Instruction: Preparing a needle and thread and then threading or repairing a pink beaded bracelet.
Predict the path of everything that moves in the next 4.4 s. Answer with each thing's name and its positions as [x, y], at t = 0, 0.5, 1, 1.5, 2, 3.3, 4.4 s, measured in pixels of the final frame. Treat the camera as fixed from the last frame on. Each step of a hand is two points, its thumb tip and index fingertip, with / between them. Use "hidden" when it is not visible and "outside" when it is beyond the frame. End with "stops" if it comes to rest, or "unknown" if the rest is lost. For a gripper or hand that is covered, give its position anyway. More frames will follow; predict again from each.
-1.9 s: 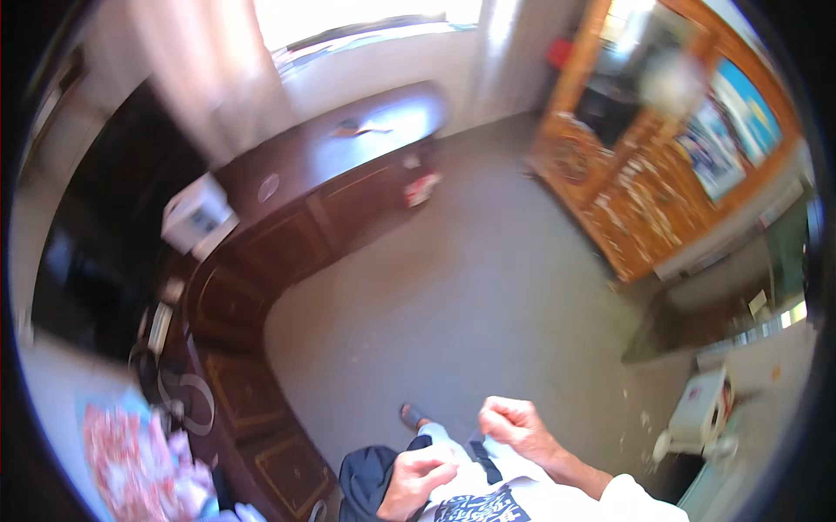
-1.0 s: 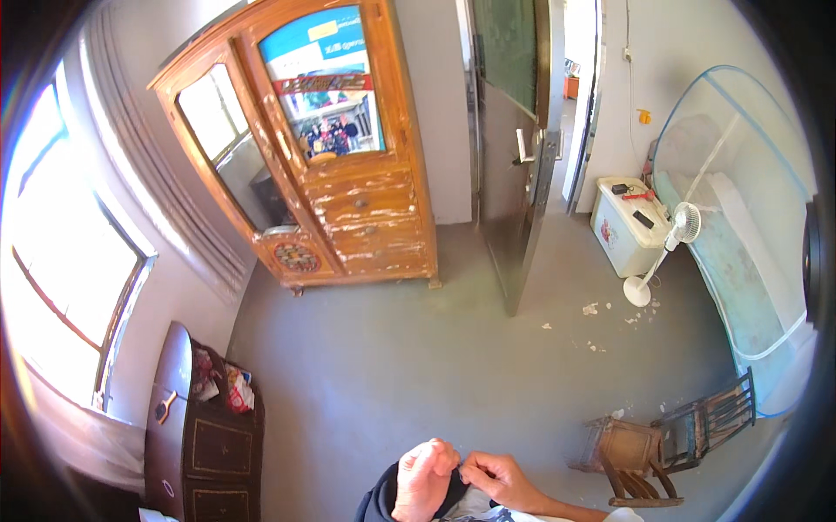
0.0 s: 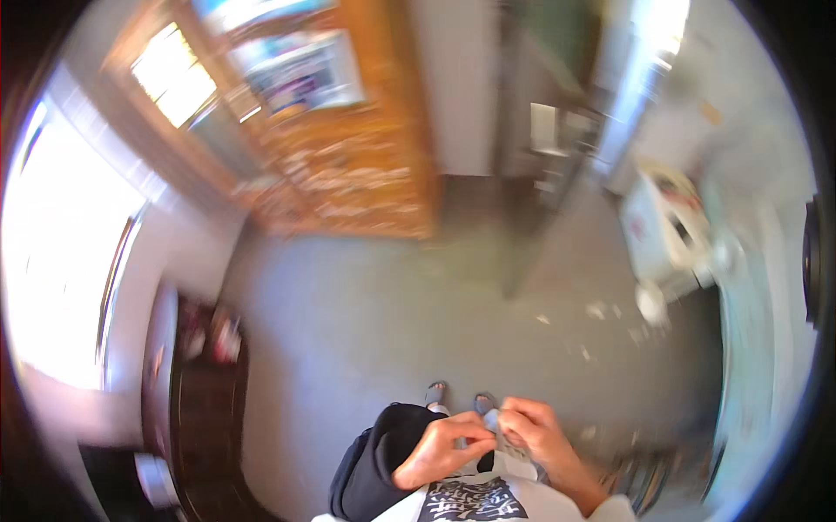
pink beaded bracelet: [162, 436] [162, 436] [162, 436] [162, 436] [162, 436] [178, 425] [242, 502]
needle with dark thread: [391, 453] [333, 443] [218, 439] [182, 416] [173, 458] hidden hidden
black garment: [372, 463] [319, 520] outside [213, 493] [178, 507] [147, 472] [200, 413]
left hand: [488, 445]/[491, 441] [334, 450]/[340, 453] [216, 446]/[220, 451] [179, 430]/[181, 431] [171, 475]/[170, 477] [151, 476]/[152, 479] [227, 487]/[230, 490]
right hand: [503, 414]/[511, 431] [317, 421]/[335, 428] [216, 429]/[224, 428] [178, 396]/[180, 392] [163, 415]/[166, 419] [176, 419]/[176, 422] [238, 493]/[237, 488]

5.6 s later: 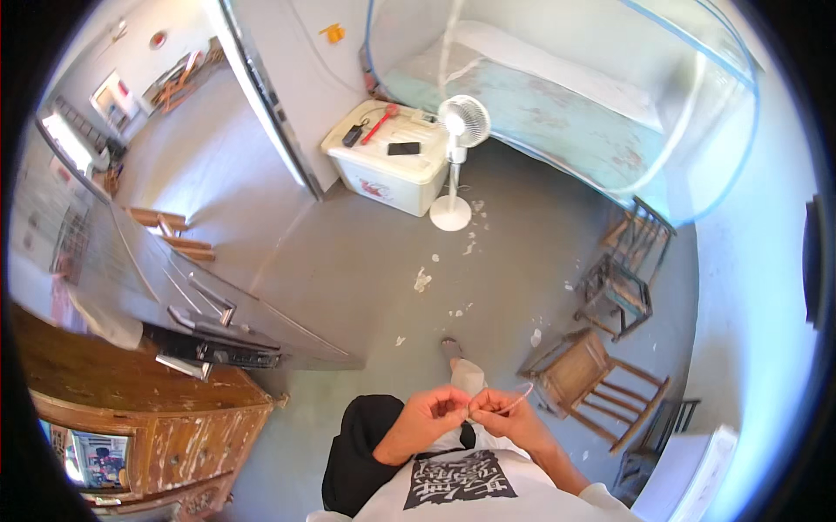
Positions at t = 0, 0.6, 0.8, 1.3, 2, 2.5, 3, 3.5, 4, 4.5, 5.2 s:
pink beaded bracelet: [517, 398] [308, 118] [256, 108] [198, 108] [165, 103] [161, 96] [166, 86] [177, 69] [182, 61] [197, 47] [211, 34]
needle with dark thread: hidden hidden hidden [198, 134] [160, 118] [158, 110] [166, 92] [172, 78] [177, 68] [192, 53] [209, 40]
black garment: [359, 450] [261, 259] [217, 216] [177, 158] [140, 137] [140, 126] [145, 103] [157, 90] [163, 78] [178, 62] [197, 45]
left hand: [466, 414]/[471, 404] [283, 206]/[288, 203] [245, 176]/[248, 175] [197, 138]/[196, 136] [156, 121]/[160, 120] [156, 112]/[158, 114] [156, 94]/[159, 93] [171, 82]/[172, 80] [177, 70]/[177, 69] [192, 55]/[191, 55] [208, 40]/[208, 40]
right hand: [474, 414]/[472, 416] [298, 149]/[296, 151] [253, 137]/[252, 139] [199, 131]/[200, 132] [162, 115]/[162, 116] [159, 108]/[159, 108] [161, 96]/[162, 96] [172, 76]/[172, 76] [177, 67]/[177, 66] [193, 52]/[193, 51] [210, 39]/[209, 39]

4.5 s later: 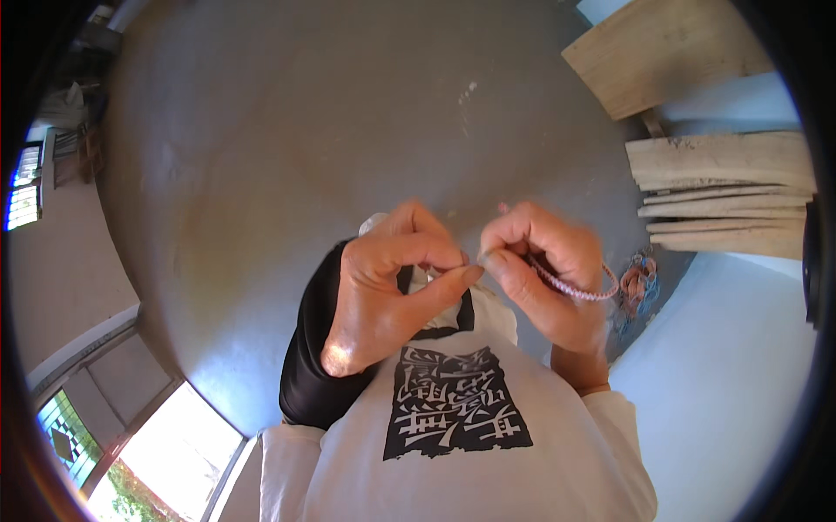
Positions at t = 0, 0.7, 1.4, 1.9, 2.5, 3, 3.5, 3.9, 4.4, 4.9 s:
pink beaded bracelet: [577, 279] outside outside outside hidden hidden hidden hidden hidden hidden
needle with dark thread: [477, 264] outside outside outside hidden hidden hidden hidden hidden hidden
black garment: [311, 359] outside outside hidden hidden hidden hidden hidden hidden hidden
left hand: [468, 275]/[460, 274] outside outside outside unknown
right hand: [493, 255]/[496, 259] outside outside outside unknown

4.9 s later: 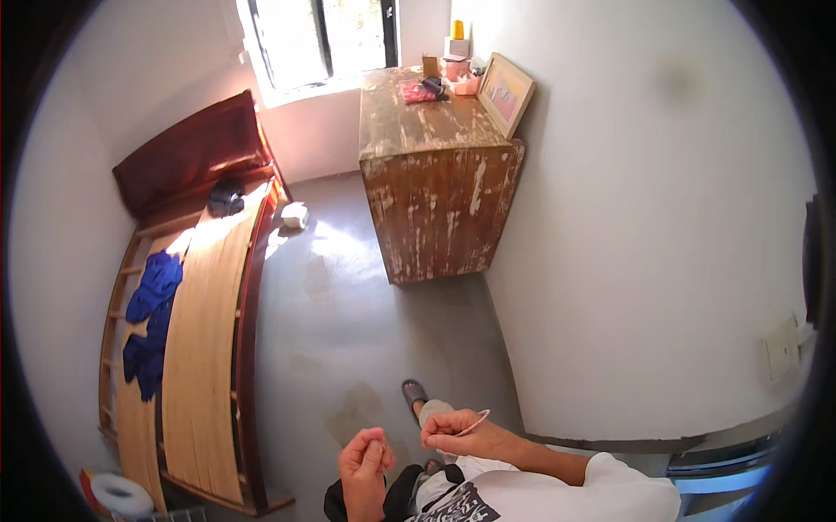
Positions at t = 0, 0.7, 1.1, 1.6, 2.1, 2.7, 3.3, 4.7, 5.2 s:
pink beaded bracelet: [473, 423] [373, 217] [399, 164] [419, 146] [407, 111] [412, 86] stops
needle with dark thread: hidden hidden [302, 100] [347, 65] [379, 44] [394, 50] [404, 56] hidden hidden
black garment: [398, 493] [290, 200] [300, 105] [339, 72] [372, 46] [382, 46] [380, 50] [380, 61] [380, 62]
left hand: [378, 441]/[382, 438] [288, 196]/[284, 205] [288, 92]/[288, 95] [327, 35]/[323, 35] [372, 39]/[372, 38] [391, 47]/[392, 47] [400, 55]/[399, 57] [408, 69]/[411, 70] [412, 71]/[413, 73]
right hand: [427, 440]/[428, 444] [336, 197]/[330, 207] [373, 145]/[370, 151] [400, 132]/[402, 134] [402, 102]/[403, 102] [412, 76]/[416, 75] [426, 69]/[429, 67] [459, 65]/[464, 57] [462, 66]/[470, 58]

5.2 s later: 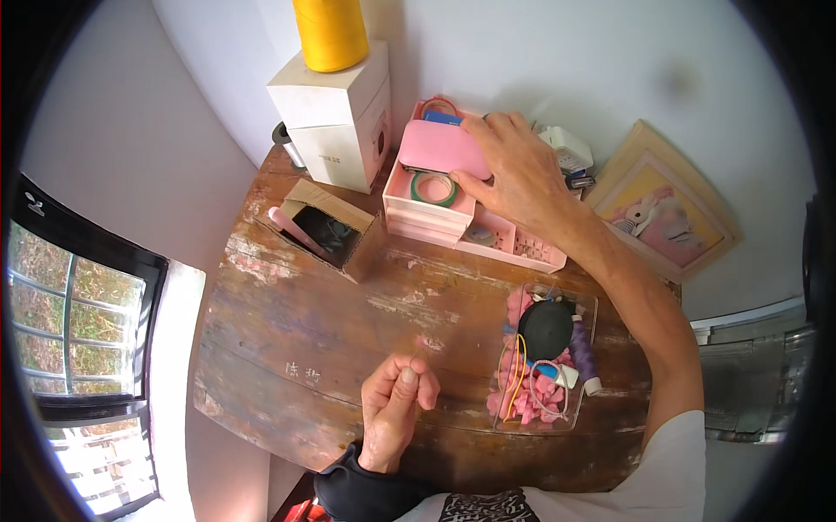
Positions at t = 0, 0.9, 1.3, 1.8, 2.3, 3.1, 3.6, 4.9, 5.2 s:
black garment: [359, 493] [378, 496] [383, 493] [382, 492] [383, 499] [410, 483] [393, 477] [397, 468] [411, 465]
small clear plastic bag: [543, 214] [543, 214] [543, 214] [543, 214] [543, 214] [478, 345] [472, 342] [464, 327] [467, 336]
left hand: [409, 368]/[424, 368] [404, 365]/[419, 365] [400, 364]/[415, 367] [399, 360]/[414, 360] [387, 351]/[398, 347] [435, 369]/[440, 364] [444, 364]/[450, 364] [431, 356]/[439, 355] [423, 367]/[428, 367]
right hand: [465, 177]/[473, 131] [440, 237]/[437, 225] [426, 241]/[430, 230] [429, 253]/[433, 239] [541, 215]/[547, 202] [509, 381]/[504, 366] [512, 331]/[504, 303] [590, 245]/[584, 232] [576, 230]/[570, 220]

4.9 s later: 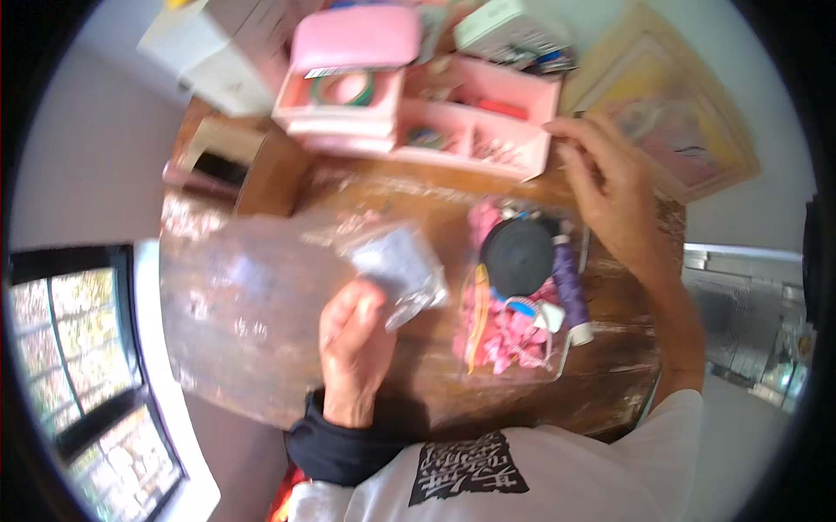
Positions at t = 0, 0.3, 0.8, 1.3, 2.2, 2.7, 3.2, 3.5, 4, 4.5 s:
black garment: [336, 448] [353, 442] [357, 410] [365, 402] [322, 441] [327, 444] [332, 447] stops
small clear plastic bag: [398, 270] [413, 275] [412, 253] [410, 246] [369, 271] [370, 275] [336, 270] [303, 271] [281, 277] [278, 277]
small pink drawer: [340, 146] [340, 146] [340, 146] [340, 146] [340, 146] [340, 146] [340, 146] [353, 147] [348, 170] [345, 206]
left hand: [363, 309]/[377, 304] [359, 322]/[368, 318] [366, 307]/[369, 305] [364, 303]/[367, 302] [356, 282]/[373, 279] [362, 272]/[377, 269] [337, 266]/[350, 260] [302, 271]/[313, 261] [283, 277]/[291, 268] [276, 278]/[281, 266]
right hand: [572, 152]/[563, 133] [553, 132]/[544, 119] [528, 155]/[515, 138] [530, 168]/[525, 156] [445, 183]/[427, 177] [396, 167]/[379, 143] [378, 185]/[377, 174] [377, 142]/[377, 143] [374, 184]/[369, 186] [371, 261]/[368, 261]

